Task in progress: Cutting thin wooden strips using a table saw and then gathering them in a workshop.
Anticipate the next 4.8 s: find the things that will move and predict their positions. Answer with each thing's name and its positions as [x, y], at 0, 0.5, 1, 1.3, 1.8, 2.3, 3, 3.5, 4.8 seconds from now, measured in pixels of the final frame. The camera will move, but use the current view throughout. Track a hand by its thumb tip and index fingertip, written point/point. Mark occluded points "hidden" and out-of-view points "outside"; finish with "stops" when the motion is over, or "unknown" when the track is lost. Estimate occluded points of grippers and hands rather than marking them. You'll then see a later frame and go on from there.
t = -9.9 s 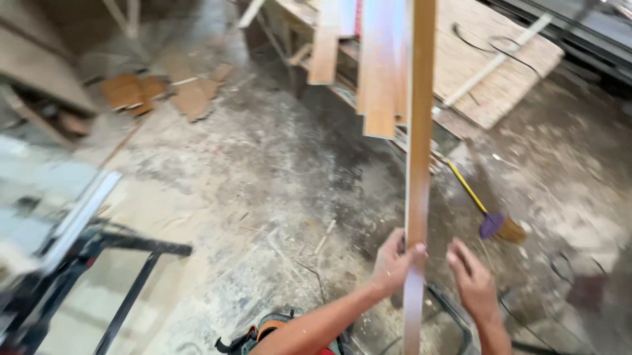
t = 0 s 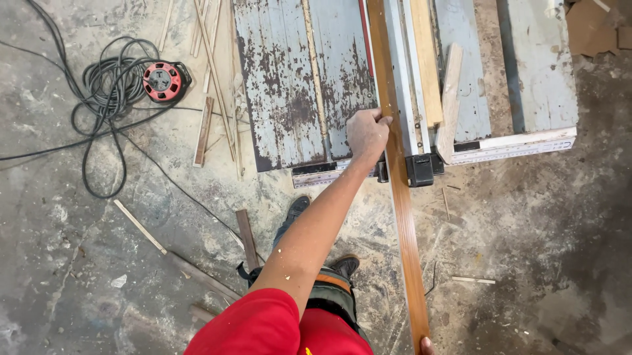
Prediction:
left hand: [391, 118]/[389, 118] [389, 105]/[388, 111] [390, 97]/[387, 101] [390, 91]/[385, 93] [391, 97]/[387, 102] [399, 116]/[394, 120] [397, 101]/[391, 112] [395, 92]/[389, 99] [397, 108]/[390, 116]

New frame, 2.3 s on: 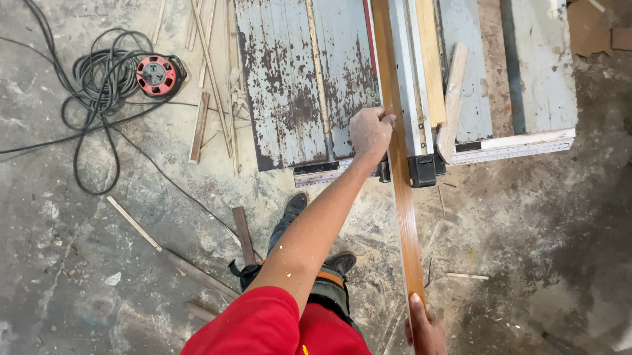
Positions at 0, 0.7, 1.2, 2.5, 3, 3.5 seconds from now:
left hand: [396, 116]/[390, 120] [394, 100]/[387, 112] [392, 92]/[386, 98] [394, 108]/[386, 116] [394, 120]/[383, 124] [395, 118]/[385, 127]
right hand: [415, 296]/[407, 320] [413, 285]/[404, 312] [412, 277]/[403, 303] [409, 252]/[401, 278] [408, 232]/[399, 262] [404, 215]/[397, 247]

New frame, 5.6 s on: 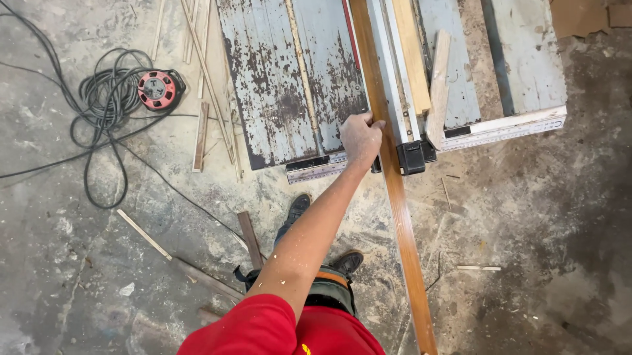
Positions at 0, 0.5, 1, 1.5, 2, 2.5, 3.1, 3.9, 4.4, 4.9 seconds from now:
long brown wooden strip: [393, 177] [394, 176] [396, 176] [393, 175] [395, 174] [393, 172] [390, 168] [390, 162] [391, 166] [392, 169]
left hand: [383, 121]/[376, 125] [383, 106]/[375, 114] [380, 90]/[374, 96] [375, 81]/[368, 90] [386, 120]/[373, 109] [383, 106]/[370, 96] [378, 90]/[368, 86] [384, 110]/[372, 113] [381, 97]/[371, 95] [382, 111]/[375, 108]

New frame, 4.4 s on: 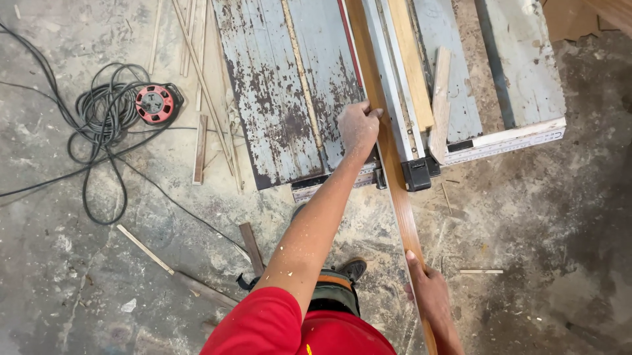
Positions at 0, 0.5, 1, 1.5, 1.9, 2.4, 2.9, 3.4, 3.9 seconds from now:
long brown wooden strip: [394, 177] [395, 180] [395, 184] [396, 185] [398, 185] [403, 197] [399, 184] [398, 184] [399, 189]
left hand: [380, 109]/[371, 106] [382, 123]/[374, 120] [381, 124]/[376, 118] [381, 114]/[374, 115] [383, 106]/[374, 109] [378, 102]/[375, 108] [383, 112]/[372, 112] [389, 137]/[381, 135] [385, 124]/[376, 125]
right hand: [411, 255]/[412, 273] [409, 243]/[412, 256] [403, 227]/[406, 248] [402, 217]/[405, 237] [404, 212]/[405, 229] [427, 307]/[424, 326] [433, 328]/[429, 350] [427, 312]/[423, 338] [426, 302]/[421, 323]

